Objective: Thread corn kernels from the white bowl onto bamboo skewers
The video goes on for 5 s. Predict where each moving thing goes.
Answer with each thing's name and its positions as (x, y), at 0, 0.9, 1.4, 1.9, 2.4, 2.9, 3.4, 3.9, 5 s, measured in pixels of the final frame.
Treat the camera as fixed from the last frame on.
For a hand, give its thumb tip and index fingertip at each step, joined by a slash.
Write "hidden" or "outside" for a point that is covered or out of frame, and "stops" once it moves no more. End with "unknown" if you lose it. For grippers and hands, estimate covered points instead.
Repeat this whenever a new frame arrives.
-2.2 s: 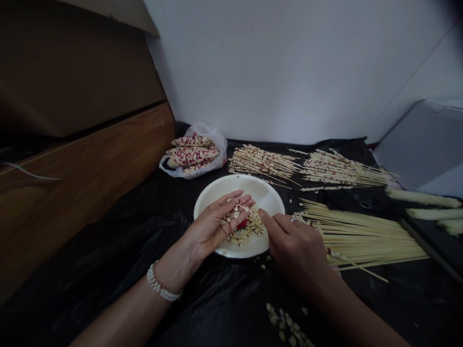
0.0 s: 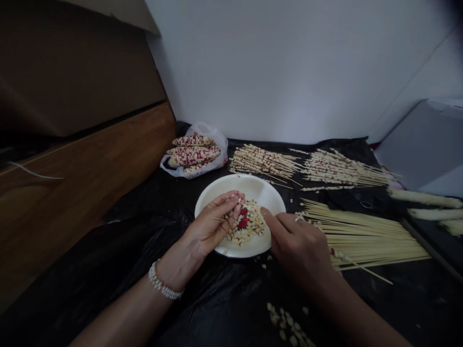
bamboo skewer with corn kernels: (315, 241) (309, 244) (308, 246) (309, 245) (309, 246) (315, 246) stops
left hand: (237, 203)/(236, 191) (242, 204)/(243, 197) (248, 209)/(249, 203) (238, 217)/(245, 189) (234, 197)/(241, 190) (240, 212)/(246, 191) (245, 210)/(247, 196) (241, 204)/(241, 193) (241, 203)/(240, 194)

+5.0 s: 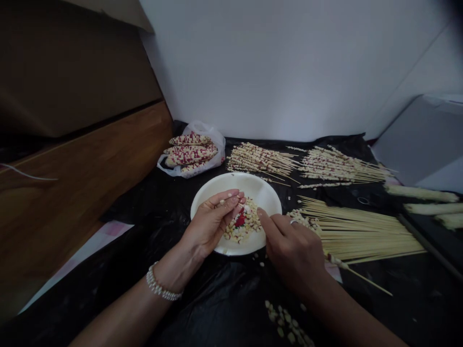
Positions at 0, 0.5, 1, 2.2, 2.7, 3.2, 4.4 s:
bamboo skewer with corn kernels: (313, 244) (311, 245) (304, 242) (311, 244) (319, 248) (321, 250) (310, 246)
handful of corn kernels: (227, 204) (227, 205) (228, 210) hidden (227, 218) (228, 219) (232, 217)
left hand: (239, 201)/(238, 192) (238, 202)/(237, 192) (231, 193)/(235, 190) unknown

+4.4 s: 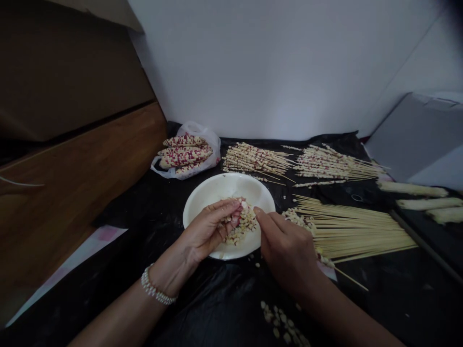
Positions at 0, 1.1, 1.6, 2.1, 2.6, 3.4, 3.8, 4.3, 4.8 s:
bamboo skewer with corn kernels: (304, 246) (299, 217) (301, 226) (301, 206) (306, 235) (304, 241) (303, 243) (302, 238) (280, 232)
handful of corn kernels: (226, 219) (209, 203) (220, 211) (220, 212) (218, 213) hidden hidden (210, 216) (225, 221)
left hand: (241, 205)/(242, 201) (208, 189)/(209, 181) (227, 198)/(229, 192) (225, 196)/(228, 190) (209, 181)/(232, 176) unknown
right hand: (264, 223)/(255, 210) (287, 221)/(309, 240) (273, 223)/(287, 241) (279, 213)/(277, 187) (276, 220)/(264, 208) (270, 228)/(260, 225) (269, 228)/(261, 225) (268, 220)/(260, 209) (255, 237)/(241, 220)

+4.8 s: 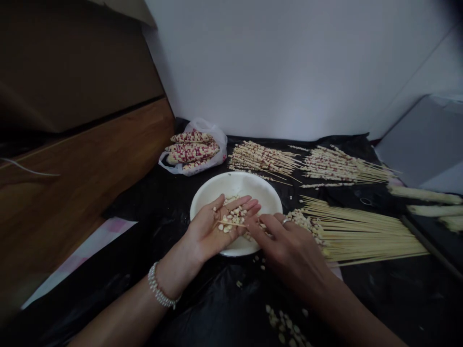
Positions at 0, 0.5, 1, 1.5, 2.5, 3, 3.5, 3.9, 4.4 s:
bamboo skewer with corn kernels: (287, 231) (307, 238) (312, 240) (314, 242) (313, 244) (314, 246) (317, 248) (316, 247) (321, 252)
left hand: (229, 197)/(248, 198) (234, 202)/(243, 195) (235, 205)/(237, 196) (237, 207)/(237, 195) (238, 208)/(238, 196) (242, 209)/(243, 199) (244, 206)/(252, 202) (238, 207)/(244, 194) (233, 197)/(248, 196)
right hand: (262, 235)/(248, 218) (272, 226)/(263, 213) (275, 225)/(263, 207) (275, 228)/(260, 207) (275, 228)/(262, 207) (276, 228)/(263, 209) (274, 227)/(265, 211) (275, 227)/(265, 211) (274, 229)/(261, 212)

